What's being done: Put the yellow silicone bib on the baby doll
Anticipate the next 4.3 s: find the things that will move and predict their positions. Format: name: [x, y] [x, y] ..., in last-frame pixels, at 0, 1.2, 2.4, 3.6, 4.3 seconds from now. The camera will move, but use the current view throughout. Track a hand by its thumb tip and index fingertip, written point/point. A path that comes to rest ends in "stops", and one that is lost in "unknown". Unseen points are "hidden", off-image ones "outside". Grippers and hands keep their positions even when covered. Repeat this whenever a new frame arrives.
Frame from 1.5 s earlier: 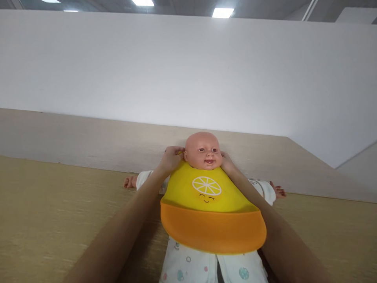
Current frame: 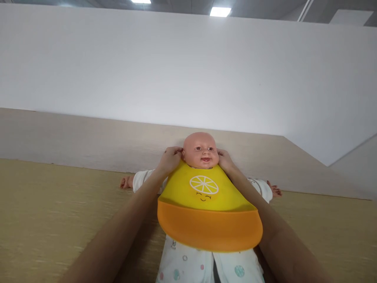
yellow silicone bib with orange pocket: [207, 204] [205, 202] [200, 196] [200, 188] [201, 188]
baby doll in white pajamas: [206, 215] [205, 216] [202, 226] stops
left hand: [181, 155]/[185, 159] [186, 162]/[190, 158] [177, 178]/[179, 179] [158, 202]/[158, 182] [157, 203]/[161, 187]
right hand: [211, 156]/[206, 155] [212, 160]/[205, 158] [230, 182]/[224, 176] [249, 191]/[243, 185] [243, 198]/[236, 183]

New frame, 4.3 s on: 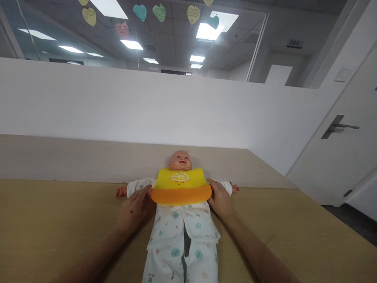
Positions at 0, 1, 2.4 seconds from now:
yellow silicone bib with orange pocket: [181, 186] [180, 186] [183, 208]
left hand: [148, 198]/[151, 188] [141, 189]/[145, 184] [163, 164]/[169, 164]
right hand: [211, 192]/[207, 182] [217, 187]/[211, 181] [197, 167]/[192, 166]

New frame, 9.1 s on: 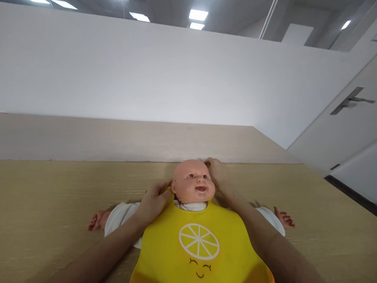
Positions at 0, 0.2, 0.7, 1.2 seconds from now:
left hand: [174, 192]/[183, 187] [169, 185]/[171, 177] [173, 187]/[176, 170] [171, 185]/[167, 159]
right hand: [204, 169]/[204, 167] [210, 153]/[208, 155] [184, 182]/[183, 183] [190, 184]/[188, 184]

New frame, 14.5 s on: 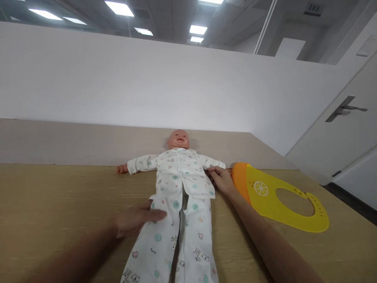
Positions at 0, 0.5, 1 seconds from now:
right hand: [211, 172]/[207, 171] [208, 177]/[203, 176] [207, 178]/[202, 177]

